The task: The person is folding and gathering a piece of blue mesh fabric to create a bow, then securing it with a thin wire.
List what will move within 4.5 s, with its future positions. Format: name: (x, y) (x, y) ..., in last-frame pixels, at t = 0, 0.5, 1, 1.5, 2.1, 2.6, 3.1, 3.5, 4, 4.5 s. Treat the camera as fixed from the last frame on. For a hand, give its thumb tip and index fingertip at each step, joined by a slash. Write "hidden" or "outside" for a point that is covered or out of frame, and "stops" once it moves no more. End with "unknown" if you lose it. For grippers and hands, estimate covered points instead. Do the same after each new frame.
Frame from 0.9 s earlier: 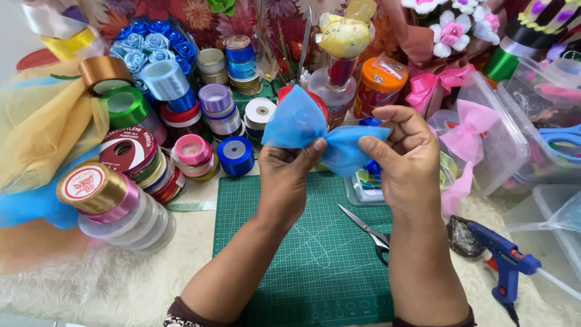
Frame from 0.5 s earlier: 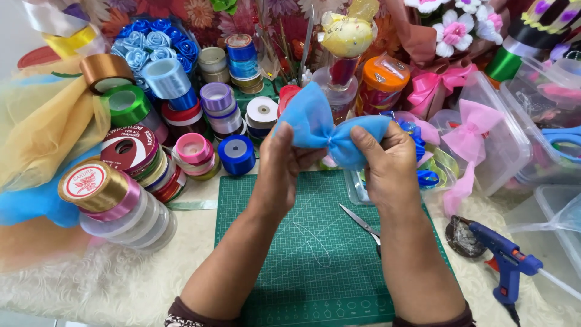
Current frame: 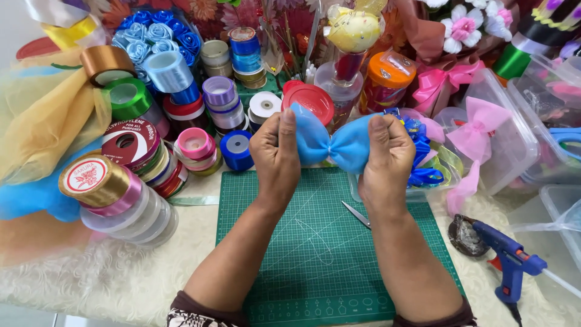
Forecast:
light blue mesh bow: (330, 148) (391, 153) (407, 165) (403, 177) stops
thin white wire: (318, 237) (318, 237) (318, 237) (318, 237) (316, 235) (316, 246) (331, 219) (347, 216) (351, 210) (341, 205)
left hand: (287, 114)/(299, 141) (267, 117)/(275, 84) (123, 159)/(102, 97) (127, 180)/(89, 112) (149, 179)/(111, 114) (182, 148)/(153, 100) (339, 199)/(315, 184) (337, 185)/(328, 186) (337, 179)/(330, 185) (329, 179)/(321, 186)
right hand: (380, 116)/(366, 134) (429, 111)/(425, 124) (436, 140)/(442, 153) (404, 185)/(407, 173) (309, 224)/(307, 216) (297, 221)/(300, 227) (328, 183)/(326, 186) (341, 178)/(339, 182) (342, 176)/(339, 175) (334, 181)/(332, 177)

